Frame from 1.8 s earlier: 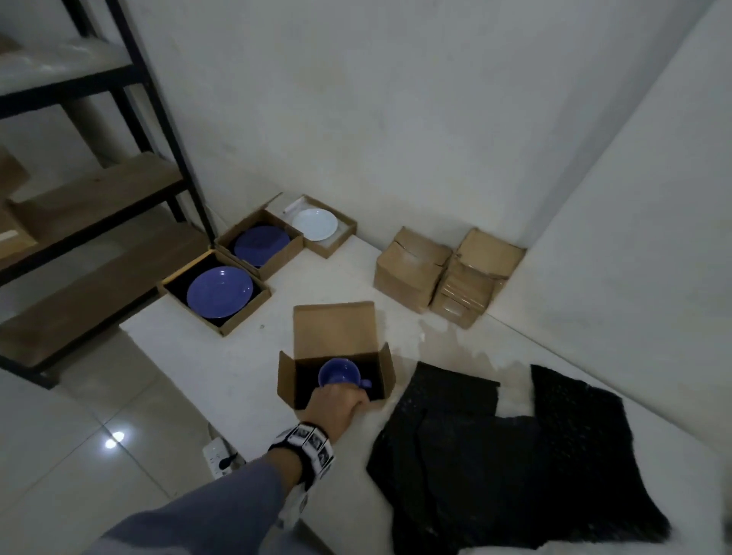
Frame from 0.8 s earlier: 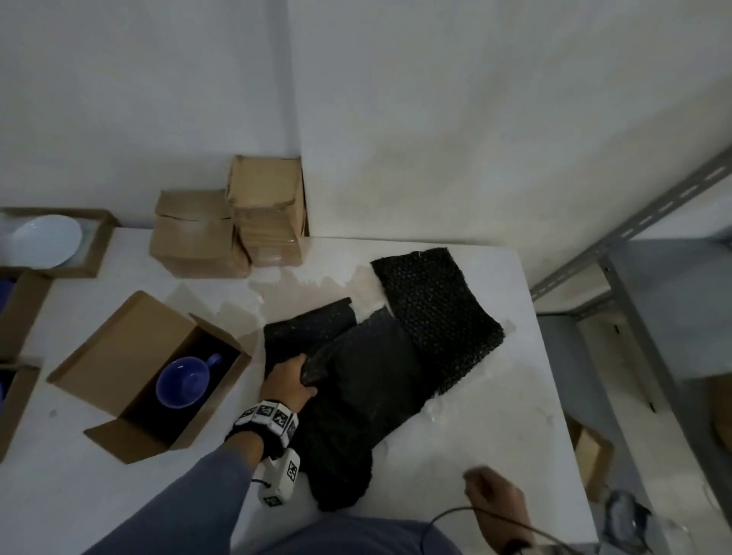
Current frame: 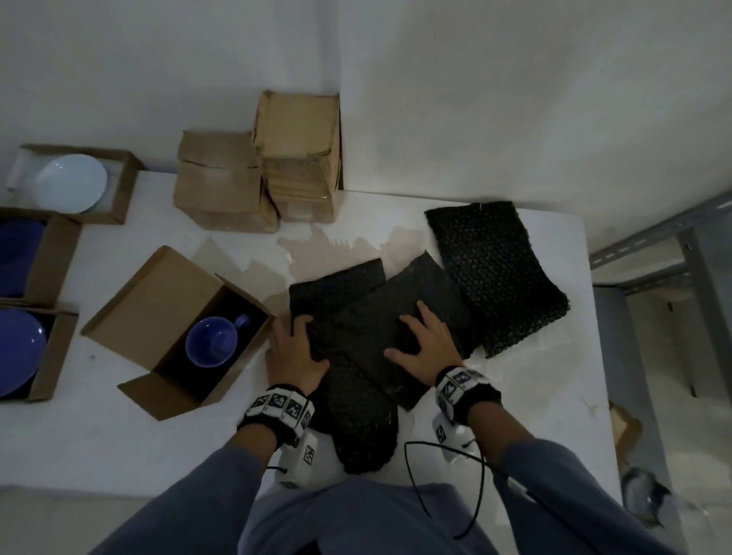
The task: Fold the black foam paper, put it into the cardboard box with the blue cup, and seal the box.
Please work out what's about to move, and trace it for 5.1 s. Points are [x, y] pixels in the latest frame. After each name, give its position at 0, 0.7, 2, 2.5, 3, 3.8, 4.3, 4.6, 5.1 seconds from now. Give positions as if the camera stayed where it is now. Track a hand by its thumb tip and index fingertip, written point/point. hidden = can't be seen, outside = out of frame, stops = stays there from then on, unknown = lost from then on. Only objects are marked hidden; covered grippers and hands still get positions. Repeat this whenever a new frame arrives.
short black foam sheet: [391, 326] [412, 317] [324, 342] [262, 352] [210, 357] [232, 353] [232, 348] [238, 343] [232, 319]
long black foam sheet: [343, 378] [306, 323] [393, 342] stops
left hand: [328, 360]/[311, 321] [280, 309]/[280, 280] [302, 343]/[298, 323] [213, 370]/[218, 361] [124, 407]/[73, 376] [196, 387]/[200, 364] [174, 391]/[153, 351] [175, 386]/[157, 338] [190, 388]/[182, 368]
right hand: [387, 350]/[402, 316] [394, 367]/[408, 315] [316, 388]/[311, 343] [294, 349]/[290, 318] [215, 304]/[208, 278] [220, 361]/[231, 326] [226, 333]/[241, 290] [241, 312]/[249, 298] [231, 323]/[225, 309]

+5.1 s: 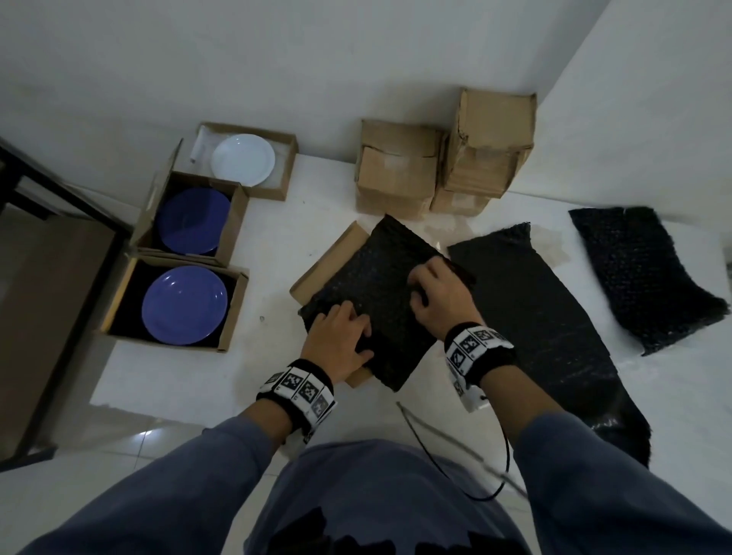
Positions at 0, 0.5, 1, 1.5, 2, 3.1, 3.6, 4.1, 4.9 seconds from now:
small brown cardboard box: [337, 272] [374, 289] stops
short black foam sheet: [383, 298] [376, 311] [375, 312] [376, 315] [377, 315] [376, 318] stops
left hand: [373, 353]/[364, 334] [321, 341]/[340, 332] [355, 347]/[361, 300] [356, 343]/[357, 304] [355, 345]/[357, 303] [366, 342]/[372, 297] [363, 344]/[371, 305] [356, 345]/[363, 305] [354, 353]/[349, 319]
right hand: [415, 297]/[412, 283] [394, 348]/[405, 341] [404, 343]/[395, 299] [397, 336]/[396, 306] [401, 341]/[393, 302] [385, 339]/[384, 299] [389, 340]/[381, 297] [387, 336]/[384, 307] [394, 343]/[388, 300]

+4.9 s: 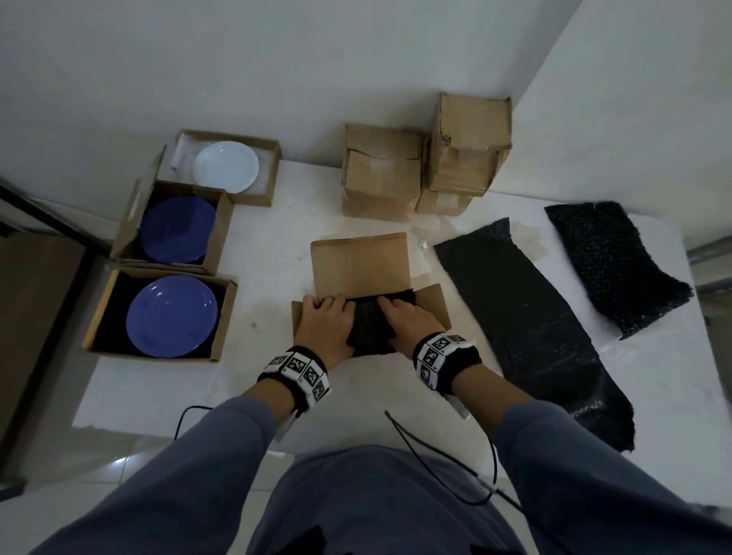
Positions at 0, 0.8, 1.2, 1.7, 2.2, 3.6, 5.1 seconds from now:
left hand: [350, 354]/[343, 320] [355, 354]/[343, 322] [356, 344]/[346, 318] [366, 349]/[346, 320] [354, 349]/[362, 305] [336, 341]/[346, 307] [341, 343]/[350, 305]
right hand: [390, 341]/[381, 300] [389, 343]/[377, 297] [388, 343]/[380, 306] [387, 341]/[376, 298] [387, 337]/[380, 308] [371, 342]/[387, 309] [359, 342]/[382, 300]

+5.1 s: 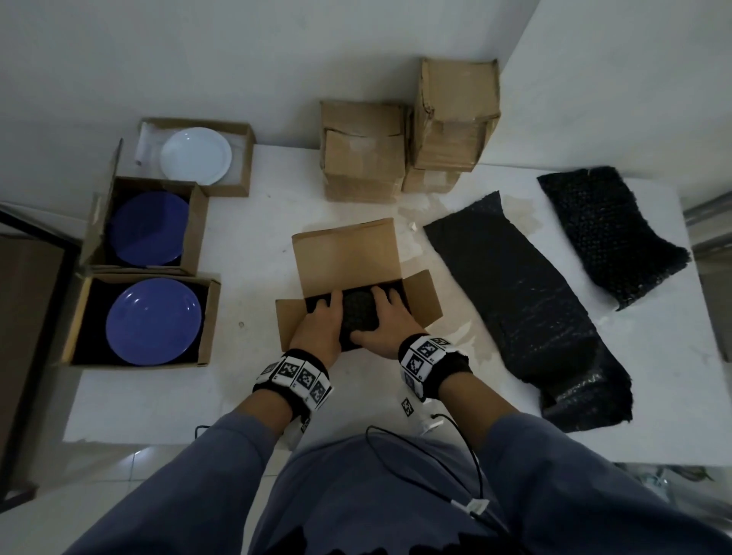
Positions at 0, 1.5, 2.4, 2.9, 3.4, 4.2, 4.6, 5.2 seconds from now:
small brown cardboard box: [353, 286] [353, 286] [353, 286] [353, 286] [353, 286] [356, 293] [354, 293] [357, 308]
left hand: [333, 337]/[339, 296] [341, 330]/[337, 306] [340, 330]/[336, 298] [346, 334]/[333, 295] [353, 330]/[330, 305] [317, 333]/[299, 303] [324, 335]/[336, 322] [326, 324]/[321, 295]
right hand: [350, 335]/[372, 290] [343, 335]/[373, 291] [347, 322]/[367, 294] [364, 314]/[377, 294] [356, 327]/[378, 292] [420, 311]/[428, 276] [395, 336]/[384, 314] [403, 322]/[409, 302]

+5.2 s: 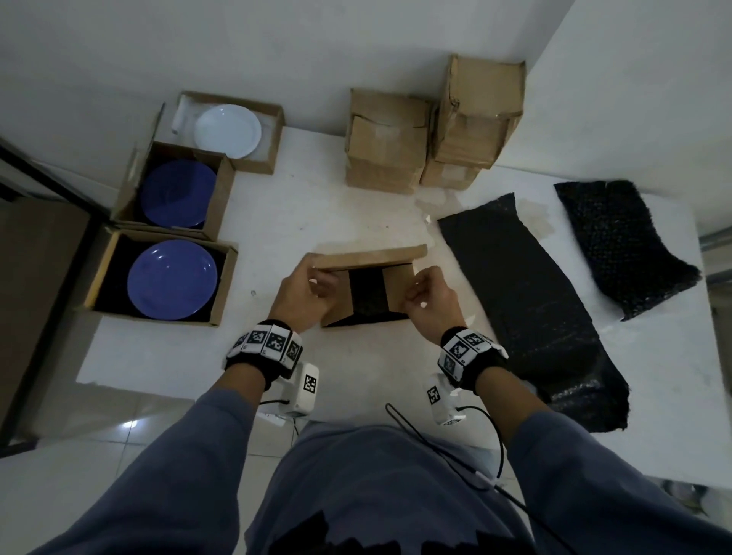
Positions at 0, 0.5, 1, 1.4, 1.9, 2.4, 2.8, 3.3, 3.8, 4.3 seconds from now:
small brown cardboard box: [366, 286] [368, 292] [369, 289] [368, 285] [367, 285] [371, 288] [369, 287] [368, 287] [368, 290] [394, 226]
left hand: [335, 297]/[333, 269] [341, 321]/[336, 291] [338, 325]/[333, 296] [338, 324]/[329, 300] [342, 308]/[329, 289] [374, 316]/[359, 259] [376, 315]/[363, 251] [376, 314]/[364, 252] [357, 316]/[365, 256] [355, 252]/[362, 223]
right hand: [408, 304]/[416, 285] [404, 314]/[407, 284] [406, 314]/[411, 289] [407, 310]/[411, 290] [411, 302]/[413, 295] [379, 328]/[376, 258] [363, 314]/[375, 260] [362, 309]/[374, 261] [376, 322]/[377, 258] [405, 263]/[416, 205]

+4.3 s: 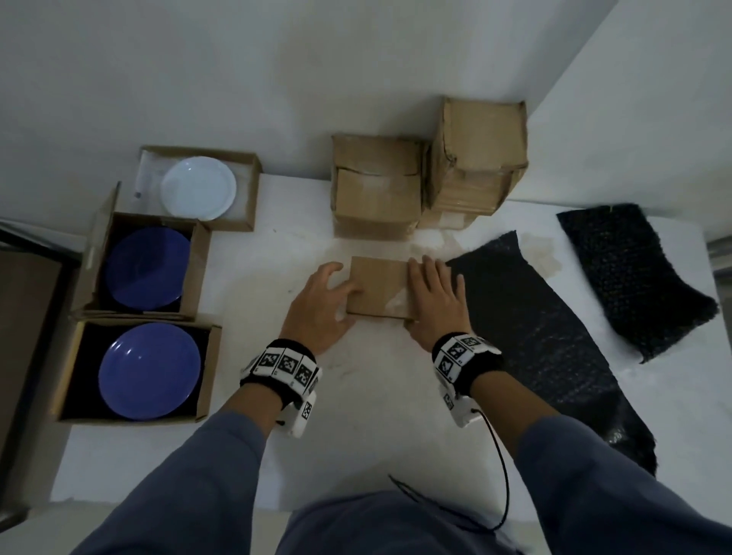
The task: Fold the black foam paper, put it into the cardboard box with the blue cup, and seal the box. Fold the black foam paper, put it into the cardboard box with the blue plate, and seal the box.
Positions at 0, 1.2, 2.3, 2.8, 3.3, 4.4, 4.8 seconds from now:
small brown cardboard box: [391, 288] [305, 191] [304, 199] stops
long black foam sheet: [547, 341] [547, 341] [547, 341] [547, 341] [547, 341] [538, 350] [530, 364]
cardboard box with yellow lid: [138, 371] [138, 371] hidden hidden hidden [447, 421] [447, 421]
blue plate: [149, 370] [149, 370] hidden hidden hidden [546, 427] [546, 427]
left hand: [352, 322]/[357, 289] [285, 241]/[298, 208] unknown
right hand: [406, 325]/[414, 262] [354, 310]/[348, 290] unknown

